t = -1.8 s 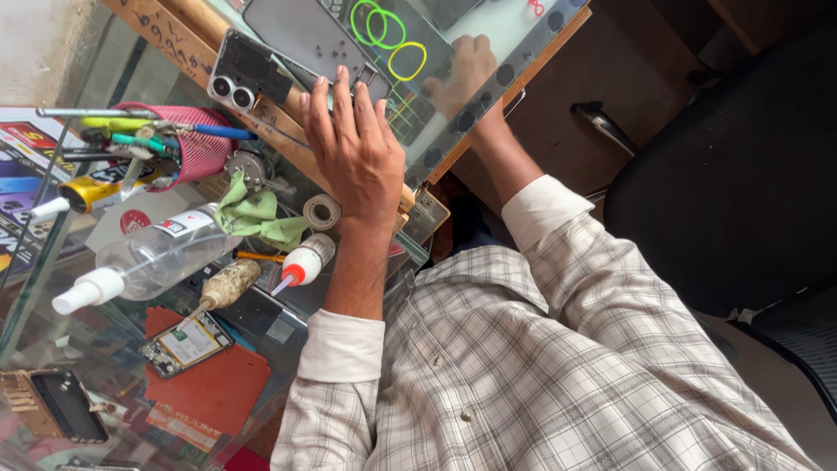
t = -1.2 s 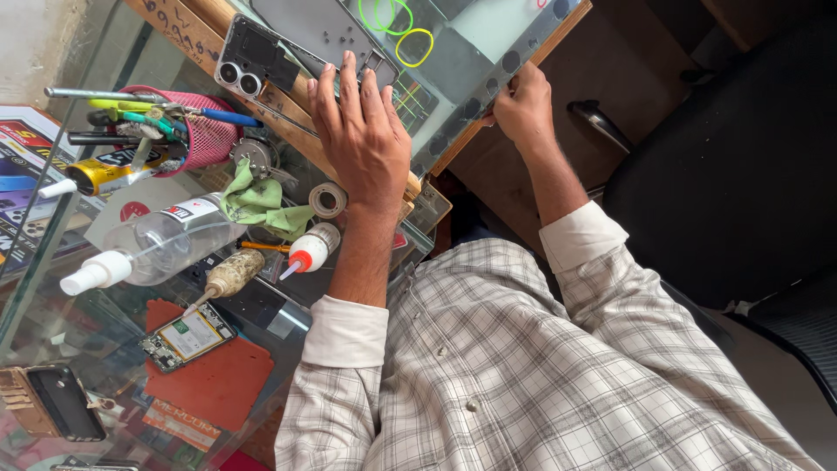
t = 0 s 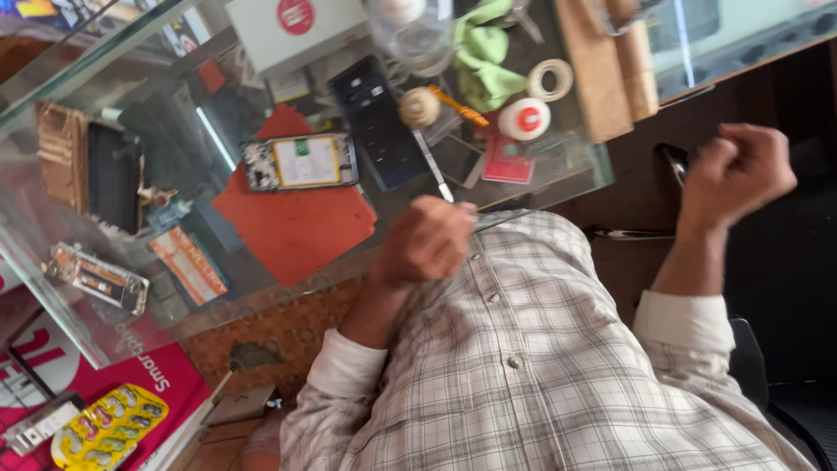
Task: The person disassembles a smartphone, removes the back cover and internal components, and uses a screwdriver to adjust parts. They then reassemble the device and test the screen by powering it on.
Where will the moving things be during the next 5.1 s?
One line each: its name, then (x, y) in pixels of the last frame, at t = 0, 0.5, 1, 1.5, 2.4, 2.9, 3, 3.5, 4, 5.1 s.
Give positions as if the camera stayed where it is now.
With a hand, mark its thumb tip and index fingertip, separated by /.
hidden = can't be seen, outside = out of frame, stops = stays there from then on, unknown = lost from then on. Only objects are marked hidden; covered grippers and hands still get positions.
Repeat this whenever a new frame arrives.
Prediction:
opened smartphone with exposed white and yellow battery: (299, 162) (299, 162) (283, 180) (282, 192) (283, 194) (295, 193) (293, 191) (272, 204) (198, 184) (269, 142)
dark blue phone back cover: (379, 122) (379, 122) (379, 122) (379, 122) (342, 142) (331, 148) (330, 146) (310, 75) stops
metal tweezers: (430, 162) (430, 162) (426, 149) (400, 123) hidden hidden hidden (404, 107) stops
left hand: (471, 211)/(469, 221) (310, 204)/(240, 134) (268, 214)/(185, 150) (262, 240)/(207, 194) (261, 214)/(221, 182) (285, 237)/(227, 185) (279, 237)/(228, 188) (257, 233)/(214, 189) (281, 192)/(263, 156) (310, 146)/(283, 93)
right hand: (736, 149)/(724, 130) (419, 201)/(437, 170) (442, 180)/(442, 174) (370, 197)/(403, 151) (372, 192)/(368, 144) (364, 196)/(367, 147) (358, 194)/(368, 142) (726, 338)/(745, 304) (686, 273)/(798, 281) (507, 206)/(502, 182)

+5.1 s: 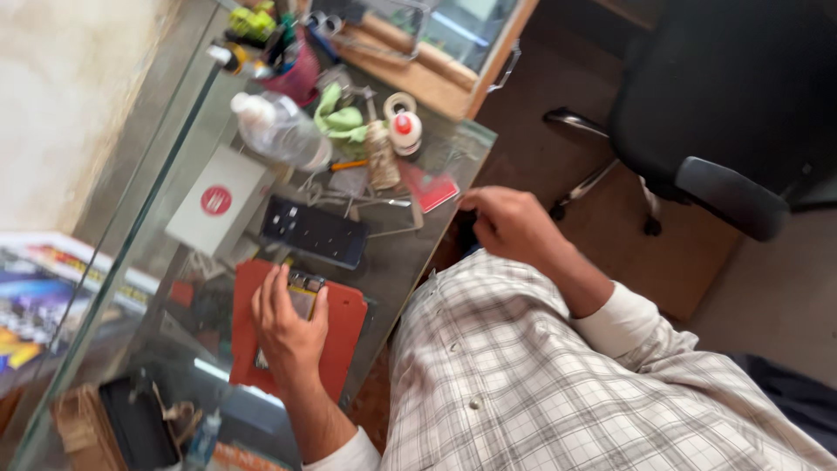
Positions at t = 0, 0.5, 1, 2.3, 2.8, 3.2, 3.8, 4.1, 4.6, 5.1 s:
opened smartphone with exposed white and yellow battery: (290, 318) (283, 343) (283, 343) (283, 343) (283, 343) (283, 343) (284, 340) (274, 354) (279, 361) (294, 359)
red work mat: (297, 334) (297, 334) (297, 334) (297, 334) (297, 334) (339, 292) (288, 356) (272, 370) (274, 371) (287, 369)
dark blue phone back cover: (314, 232) (314, 232) (314, 232) (314, 232) (314, 232) (314, 232) (314, 232) (314, 232) (337, 212) (361, 191)
left hand: (324, 289)/(285, 267) (317, 290)/(282, 279) (346, 255)/(320, 251) (375, 384)/(352, 389) (388, 388)/(365, 392) (346, 341)/(325, 353) (362, 365)/(354, 367) (392, 374)/(390, 382) (303, 404)/(227, 463) (320, 397)/(239, 444)
right hand: (482, 217)/(465, 204) (408, 75)/outside (481, 61)/(450, 2) unknown

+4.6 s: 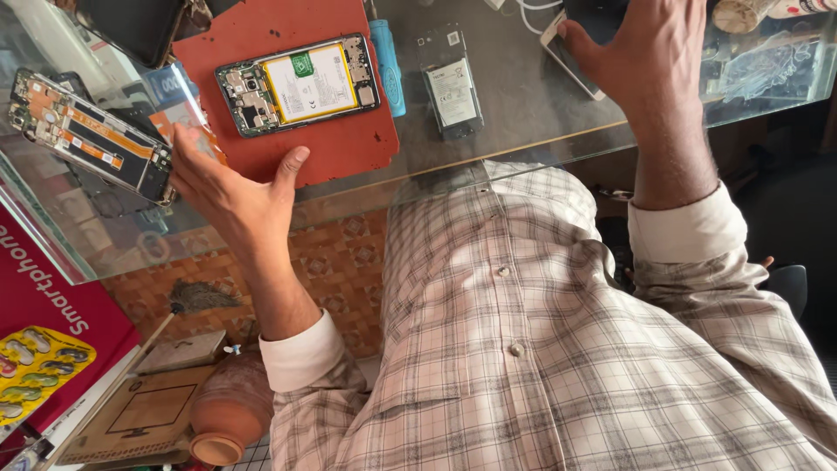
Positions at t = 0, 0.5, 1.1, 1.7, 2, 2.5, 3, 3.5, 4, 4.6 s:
opened smartphone with exposed white and yellow battery: (298, 85) (312, 101) (442, 111) (462, 112) (466, 112) (452, 85) stops
red work mat: (288, 89) (299, 104) (426, 109) (452, 107) (462, 108) (451, 84) stops
dark blue phone back cover: (591, 28) (625, 22) (551, 23) (577, 32) stops
white glue bottle with red cap: (800, 7) (800, 7) (800, 7) (800, 7) (800, 7) (800, 7) (828, 49) outside hidden hidden
left hand: (307, 154)/(182, 127) (324, 165)/(204, 121) (434, 172)/(333, 120) (437, 151)/(362, 100) (432, 149)/(374, 99) (401, 131)/(363, 89) (386, 126)/(354, 88) (378, 106)/(349, 81) (514, 68)/(497, 30) (682, 109)/(702, 72)

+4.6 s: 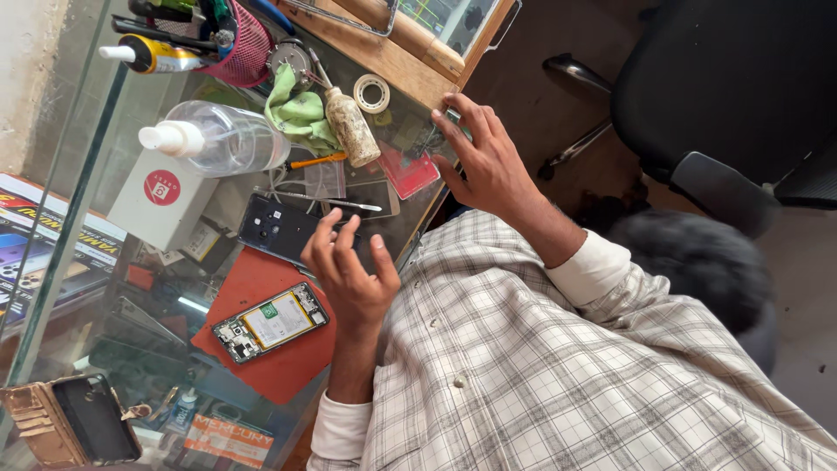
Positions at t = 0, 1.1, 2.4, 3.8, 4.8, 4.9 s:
black motherboard cover with graphite flap: hidden hidden hidden hidden (493, 260) (437, 321)
wooden cabinet door with metal handle: (494, 22) (518, 29) (506, 51) hidden hidden hidden
left hand: (373, 235)/(353, 219) (387, 227)/(366, 208) (372, 228)/(351, 212) (359, 296)/(341, 287) (346, 443)/(328, 439) (343, 468)/(320, 462)
right hand: (438, 159)/(437, 114) (462, 36)/outside outside unknown

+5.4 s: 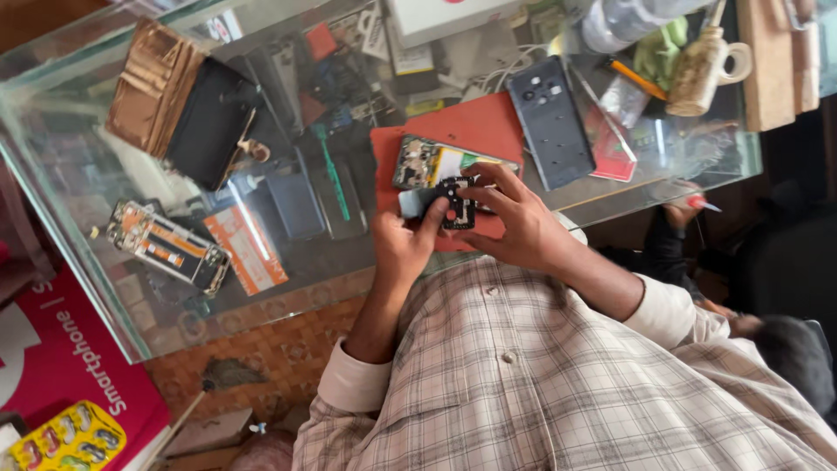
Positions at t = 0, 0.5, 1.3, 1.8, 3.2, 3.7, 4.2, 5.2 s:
opened smartphone with exposed white and yellow battery: (451, 165) (451, 165) (451, 165) (451, 165) (432, 168) (442, 169) stops
black motherboard cover with graphite flap: (445, 204) (403, 165) (393, 167) (412, 175) (414, 169) (423, 182) stops
left hand: (443, 202)/(443, 196) (371, 171)/(358, 154) (386, 176)/(374, 129) (405, 187)/(397, 185) (390, 190)/(390, 167) (398, 217)/(383, 163) (411, 212)/(365, 155) (408, 210)/(379, 154)
right hand: (461, 234)/(463, 190) (416, 204)/(423, 159) (411, 204)/(407, 153) (435, 168)/(437, 148) (406, 200)/(402, 156) (432, 215)/(408, 177) (424, 213)/(408, 179) (439, 208)/(401, 178)

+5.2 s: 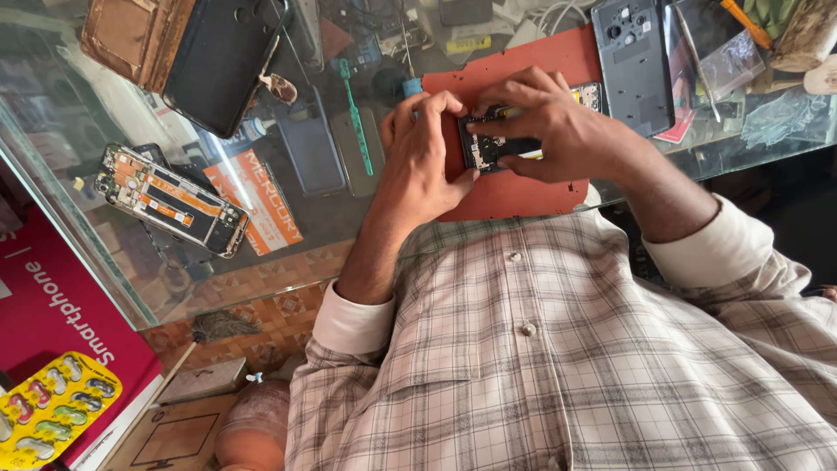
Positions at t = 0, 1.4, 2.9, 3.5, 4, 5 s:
black motherboard cover with graphite flap: (492, 141) (496, 135) (491, 137) (489, 135) (498, 139) (557, 100)
left hand: (473, 173)/(455, 104) (474, 163)/(477, 127) (455, 155)/(469, 135) (449, 154)/(471, 136) (462, 160)/(471, 130) (472, 160)/(465, 109)
right hand: (508, 172)/(472, 134) (508, 128)/(498, 95) (484, 159)/(495, 97) (485, 145)/(495, 95) (517, 164)/(495, 103) (552, 134)/(565, 67)

